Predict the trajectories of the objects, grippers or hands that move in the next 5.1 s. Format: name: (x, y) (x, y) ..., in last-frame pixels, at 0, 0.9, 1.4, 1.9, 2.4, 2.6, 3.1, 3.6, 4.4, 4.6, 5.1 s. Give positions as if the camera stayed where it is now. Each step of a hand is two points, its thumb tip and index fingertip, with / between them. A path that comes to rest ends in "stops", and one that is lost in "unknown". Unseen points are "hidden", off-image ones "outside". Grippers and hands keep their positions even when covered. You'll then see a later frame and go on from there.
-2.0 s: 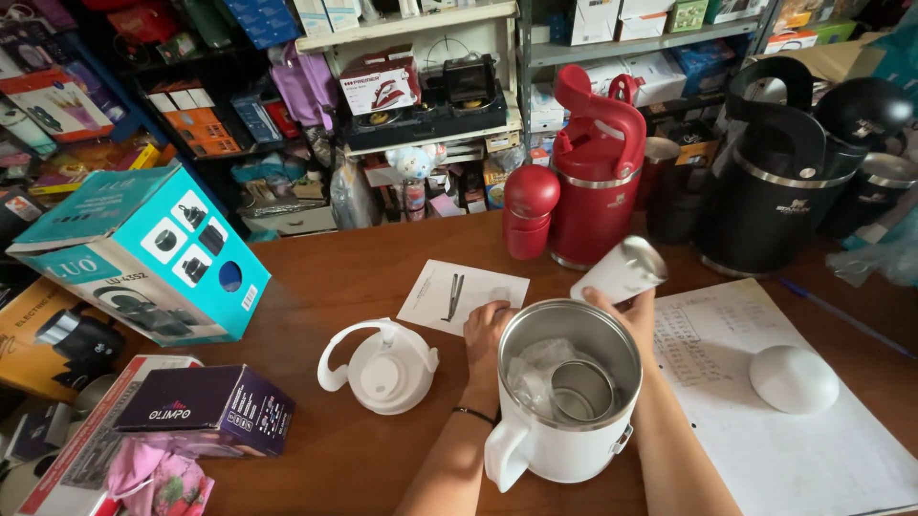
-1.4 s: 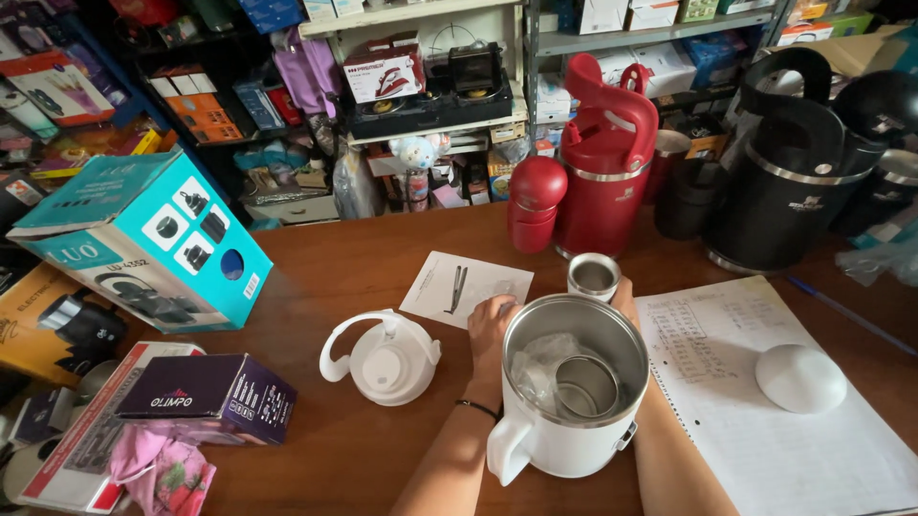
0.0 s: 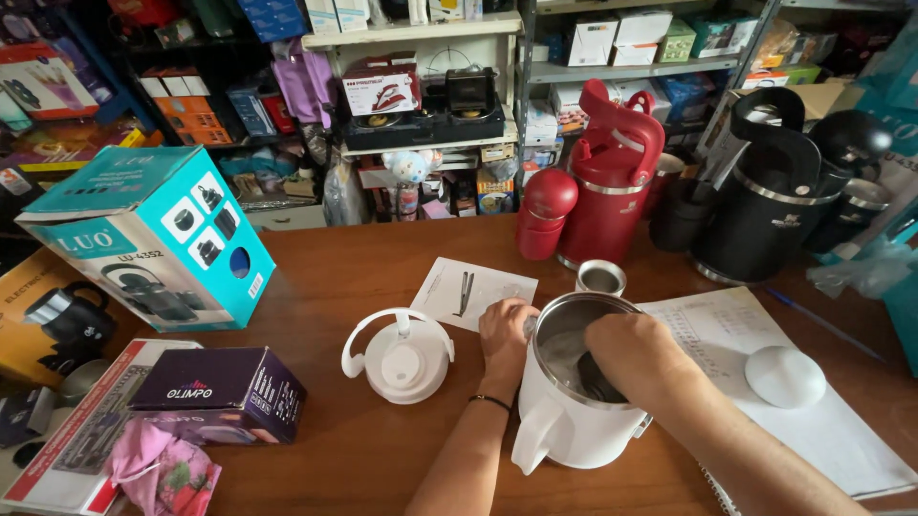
right hand: (617, 339)/(606, 358) (562, 376)/(557, 361) (563, 368)/(569, 359) (569, 342)/(574, 350) (556, 338)/(559, 325) (545, 367)/(554, 345) (542, 380)/(560, 363) (546, 334)/(559, 330) (548, 321)/(555, 300) (541, 355)/(560, 341) (555, 404)/(559, 369)

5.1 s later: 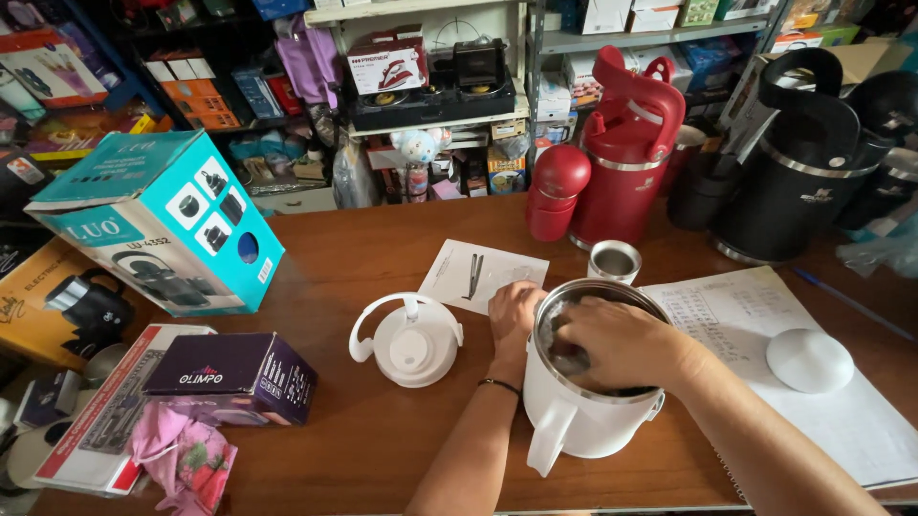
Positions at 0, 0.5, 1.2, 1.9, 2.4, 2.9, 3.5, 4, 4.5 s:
white steel flask in plastic wrap: hidden (622, 372) (622, 372) (622, 372) (599, 361) (636, 329) (738, 318) (739, 341) (762, 339)
crumpled clear plastic bag: (565, 344) (620, 287) (695, 307) (695, 307) (695, 307) hidden hidden hidden hidden
right hand: (569, 387)/(574, 351) (657, 275)/(655, 246) (691, 281)/(706, 247) (611, 346)/(588, 341) (592, 323)/(577, 313) (641, 275)/(629, 269) (767, 279)/(768, 268) (768, 298)/(757, 274) (595, 382)/(573, 362)

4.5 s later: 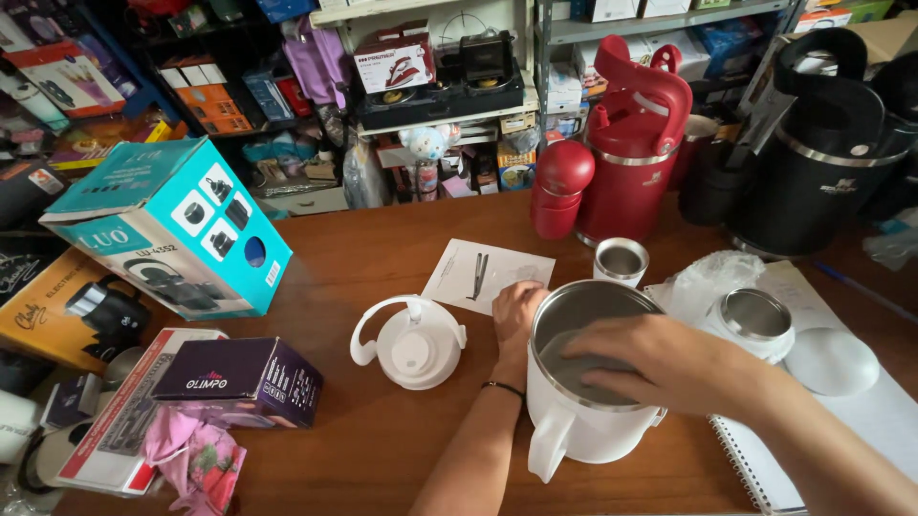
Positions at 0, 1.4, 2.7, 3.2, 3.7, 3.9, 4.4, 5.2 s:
large white insulated jug: (597, 374) (597, 374) (597, 374) (597, 374) (597, 374) (597, 374) (594, 367) (534, 229)
white plastic cup holder ring: hidden hidden hidden (534, 284) (529, 277) (533, 280) (560, 277) (613, 343)
clear plastic wrapper bag: hidden hidden (526, 284) (536, 282) (532, 278) (536, 281) (560, 277) (621, 347)
left hand: (545, 305)/(550, 298) (549, 302)/(553, 300) (547, 290)/(548, 290) (549, 304)/(538, 292) (493, 271)/(528, 266) (498, 270)/(534, 267) (560, 289)/(555, 282) (627, 380)/(617, 343)
right hand: (588, 371)/(567, 351) (622, 405)/(608, 396) (566, 383)/(574, 373) (682, 313)/(674, 312) (708, 261)/(681, 251) (686, 314)/(678, 273) (584, 411)/(641, 395) (501, 216)/(565, 236)

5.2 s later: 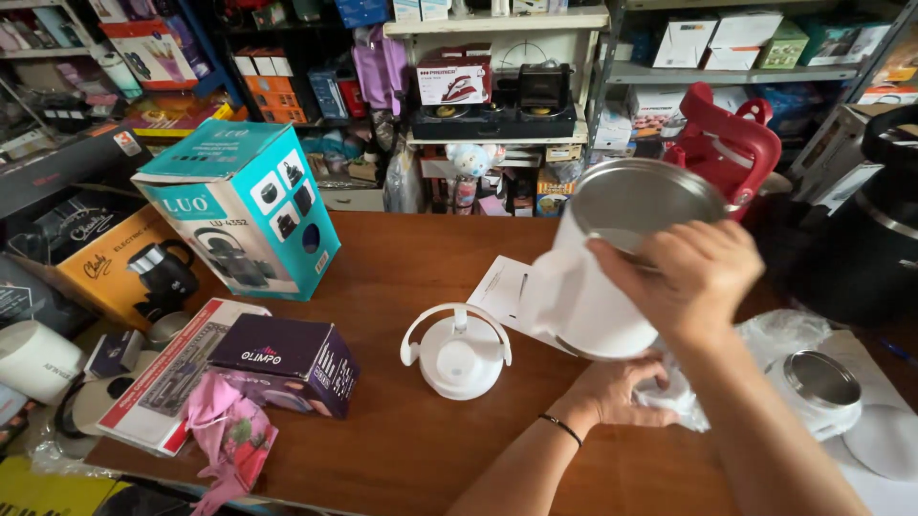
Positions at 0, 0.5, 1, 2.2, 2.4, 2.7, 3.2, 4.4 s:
large white insulated jug: (624, 261) (580, 288) (589, 293) stops
white plastic cup holder ring: (660, 384) (682, 387) (672, 383) (673, 351) (667, 351) (663, 347) (668, 345) (677, 338)
clear plastic wrapper bag: (667, 390) (683, 388) (675, 386) (679, 355) (682, 355) (695, 366) (693, 363) (701, 362)
left hand: (671, 424)/(662, 385) (668, 428)/(669, 383) (681, 417)/(676, 388) (642, 334)/(658, 341) (637, 340)/(647, 345) (630, 338)/(643, 333) (633, 344)/(641, 343) (645, 346)/(655, 344)
right hand: (596, 244)/(655, 273) (541, 271)/(581, 296) (684, 365)/(708, 348) (685, 372)/(718, 337) (715, 362)/(725, 355) (745, 367)/(752, 365) (713, 361)/(722, 359) (675, 368)/(682, 353)

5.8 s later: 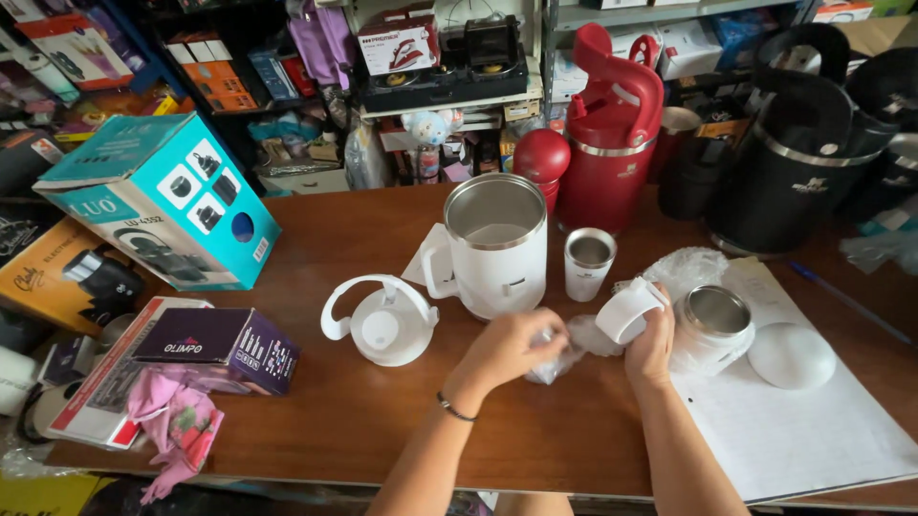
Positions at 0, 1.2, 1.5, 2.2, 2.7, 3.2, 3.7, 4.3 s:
crumpled clear plastic bag: (592, 335) (592, 335) (592, 335) (595, 337) (554, 314) (502, 198) (498, 225) (498, 225)
white plastic cup holder ring: (628, 310) (625, 307) (625, 310) (635, 311) (605, 322) (603, 324) (608, 307) (592, 307)
clear plastic wrapper bag: (551, 358) (512, 231) (512, 231) (512, 231) (512, 231) hidden hidden hidden
left hand: (563, 342)/(564, 332) (530, 250)/(490, 247) (566, 255)/(518, 248) (595, 353)/(590, 326) (535, 315)/(537, 304) (510, 220)/(482, 204) (609, 330)/(586, 288) (580, 313)/(580, 300)
right hand: (643, 313)/(631, 302) (640, 309)/(627, 305) (643, 309)/(631, 309) (650, 311)/(635, 305) (615, 307)/(602, 312) (616, 309)/(600, 310) (626, 303)/(613, 291) (629, 295)/(616, 276)

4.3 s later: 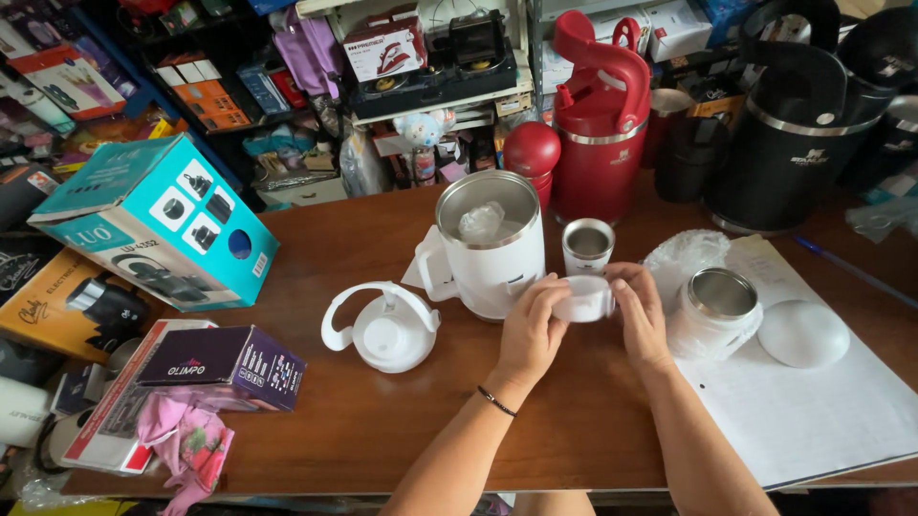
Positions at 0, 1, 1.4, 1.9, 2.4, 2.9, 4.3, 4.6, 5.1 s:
small white steel tumbler: (587, 248) (587, 248) (587, 248) (587, 248) (587, 248) (583, 254) (607, 277) (592, 293) (576, 298)
white plastic cup holder ring: (584, 298) (583, 293) (592, 299) (592, 309) (589, 302) (585, 323) (577, 311) (577, 314) (577, 321)
left hand: (571, 305)/(570, 292) (564, 305)/(550, 265) (578, 308)/(568, 276) (592, 321)/(579, 303) (601, 330)/(575, 307) (610, 360)/(570, 308) (600, 335)/(560, 289) (602, 337)/(564, 290) (611, 340)/(565, 292)
right hand: (620, 283)/(606, 265) (616, 287)/(591, 268) (615, 283)/(583, 278) (609, 292)/(588, 286) (617, 280)/(603, 275) (609, 293)/(616, 250) (635, 288)/(661, 284) (608, 303)/(634, 288) (610, 301)/(611, 267)

